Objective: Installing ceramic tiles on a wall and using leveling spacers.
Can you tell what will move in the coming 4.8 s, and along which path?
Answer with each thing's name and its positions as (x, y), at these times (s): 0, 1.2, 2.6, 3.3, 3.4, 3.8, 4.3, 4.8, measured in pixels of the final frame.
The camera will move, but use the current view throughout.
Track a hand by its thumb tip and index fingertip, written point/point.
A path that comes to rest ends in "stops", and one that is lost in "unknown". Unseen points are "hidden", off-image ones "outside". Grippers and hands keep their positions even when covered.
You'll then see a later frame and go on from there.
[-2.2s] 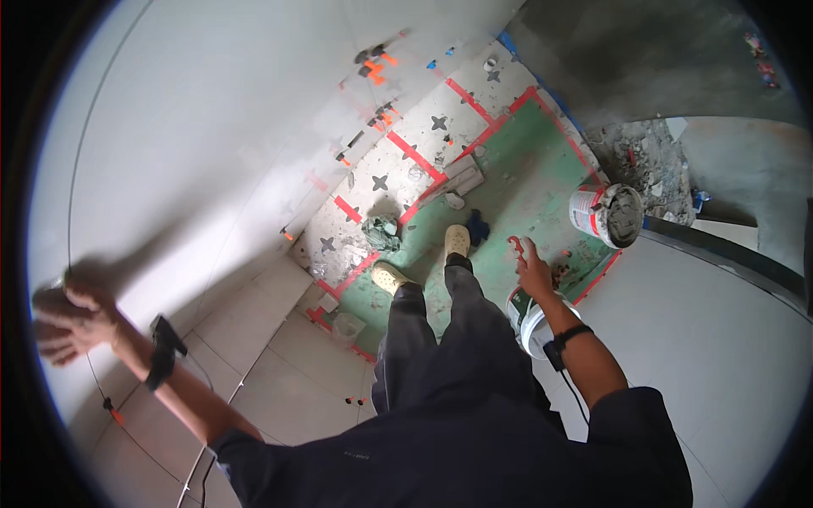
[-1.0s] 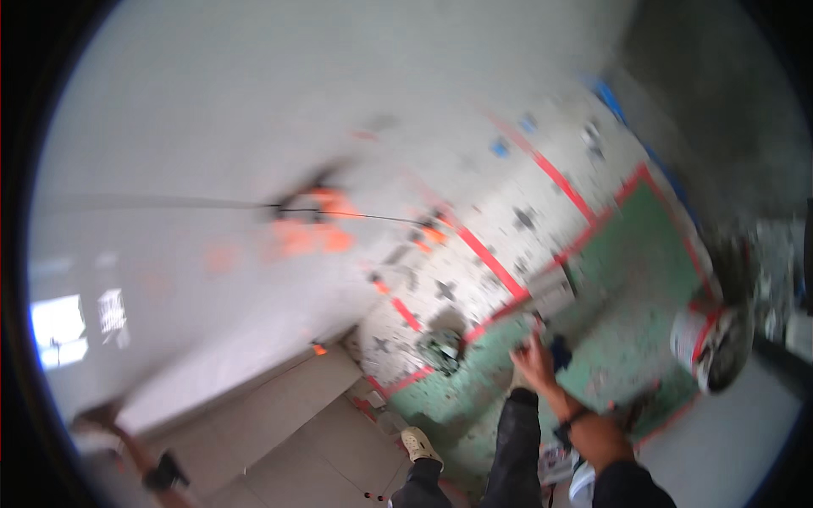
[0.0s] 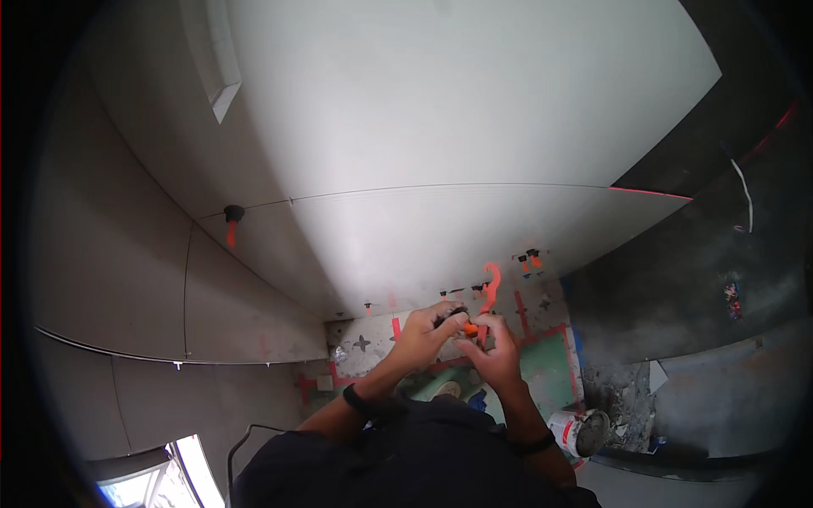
red plastic hook wrench: (490, 292) (485, 272) (429, 230) (463, 200) (426, 198) (460, 189) (431, 196) (424, 192)
black and orange tile leveling spacer: (462, 325) (465, 253) (432, 203) stops
left hand: (459, 316)/(464, 312) (404, 239)/(423, 240) (416, 213)/(434, 217) (428, 215)/(436, 227) stops
right hand: (468, 334)/(484, 320) (471, 267)/(478, 259) (432, 228)/(443, 234) (446, 201)/(456, 216) (432, 193)/(451, 208) (443, 199)/(445, 213) (428, 194)/(451, 212) (429, 191)/(451, 202)

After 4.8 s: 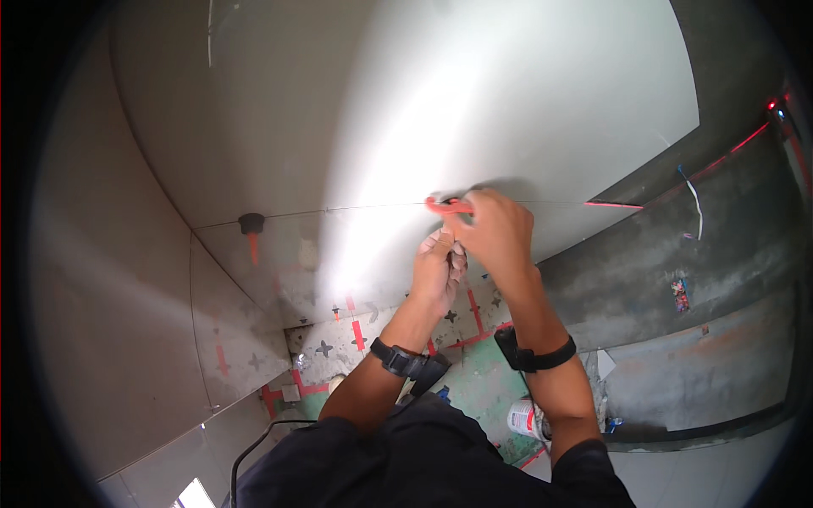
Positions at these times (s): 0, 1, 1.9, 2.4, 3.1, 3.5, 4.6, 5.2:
red plastic hook wrench: (450, 206) (464, 203) (469, 197) (496, 198) (440, 202) (442, 210) (443, 200) (437, 195)
left hand: (450, 226)/(457, 238) (443, 225)/(452, 233) (446, 223)/(456, 233) (442, 242)/(451, 247) (464, 234)/(453, 239) (462, 228)/(453, 237) (451, 211)/(446, 237) (443, 209)/(438, 237)
right hand: (456, 206)/(474, 217) (446, 212)/(450, 225) (450, 200)/(448, 223) (505, 212)/(508, 201) (472, 195)/(464, 187) (458, 193)/(461, 189) (453, 197)/(474, 192) (452, 193)/(469, 197)

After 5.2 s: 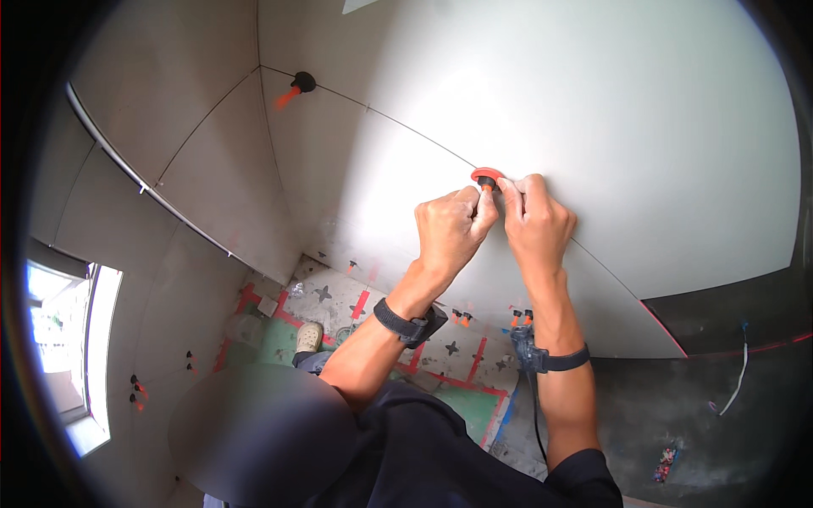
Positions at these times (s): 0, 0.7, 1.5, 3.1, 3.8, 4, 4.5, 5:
red plastic hook wrench: (490, 174) (475, 257) (441, 172) (368, 170) (371, 165) (375, 167) (376, 173) (413, 214)
left hand: (488, 190)/(468, 218) (496, 296)/(494, 262) (441, 160)/(448, 125) (362, 158)/(360, 118) (368, 154)/(370, 126) (371, 158)/(373, 126) (367, 165)/(374, 127) (401, 197)/(409, 151)
right hand: (506, 181)/(520, 196) (496, 271)/(503, 274) (516, 273)/(519, 275) (417, 136)/(440, 182) (398, 102)/(404, 140) (384, 79)/(384, 122) (369, 243)/(387, 275) (434, 369)/(437, 386)

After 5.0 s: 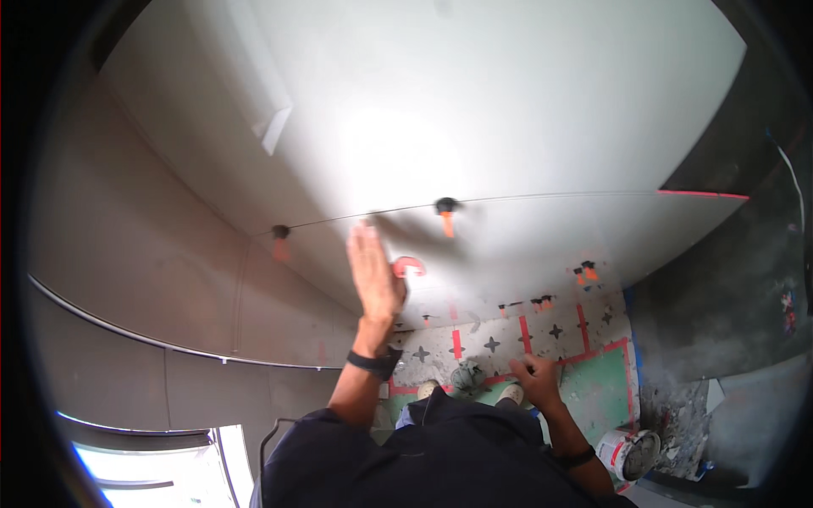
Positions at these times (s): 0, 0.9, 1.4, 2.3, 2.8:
red plastic hook wrench: (406, 265) (535, 225) (551, 222) (424, 367) (411, 381)
left hand: (392, 259)/(368, 227) (523, 222)/(532, 192) (538, 226)/(550, 195) (429, 372)/(432, 374) (412, 386)/(409, 390)
right hand: (512, 363)/(525, 375) (614, 285)/(619, 300) (590, 189)/(600, 212) (447, 362)/(453, 362) (453, 355)/(455, 363)

